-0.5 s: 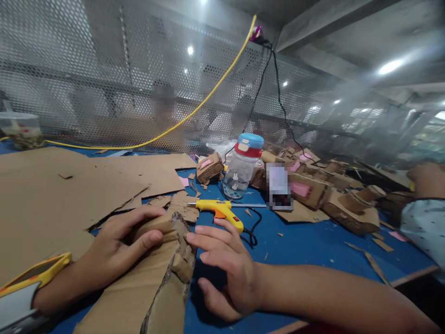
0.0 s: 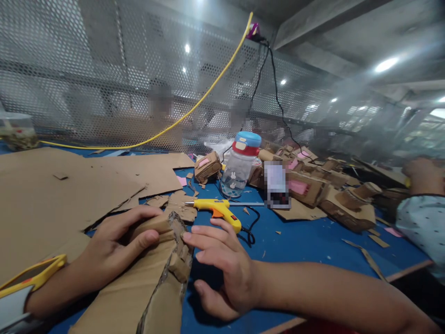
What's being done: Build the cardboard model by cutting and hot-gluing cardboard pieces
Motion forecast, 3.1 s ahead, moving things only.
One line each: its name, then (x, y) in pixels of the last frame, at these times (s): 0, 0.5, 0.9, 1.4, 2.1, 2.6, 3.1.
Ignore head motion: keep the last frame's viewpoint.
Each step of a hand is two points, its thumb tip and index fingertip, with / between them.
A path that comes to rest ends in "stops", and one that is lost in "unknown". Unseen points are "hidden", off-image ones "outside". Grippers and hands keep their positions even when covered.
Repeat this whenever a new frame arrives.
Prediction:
right hand: (199, 286)/(194, 262) (198, 281)/(193, 263) (197, 265)/(192, 264) (195, 265)/(193, 264) (197, 267)/(192, 267) (195, 269)/(190, 267) (193, 275)/(191, 268)

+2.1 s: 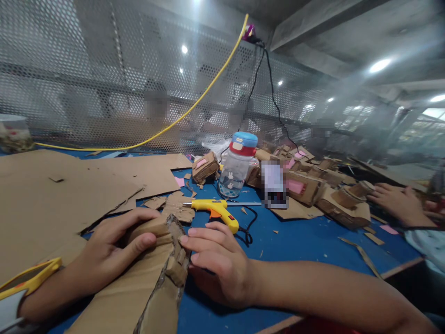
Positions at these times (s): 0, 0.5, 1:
right hand: (193, 267)/(189, 268) (192, 270)/(187, 268) (190, 276)/(188, 269)

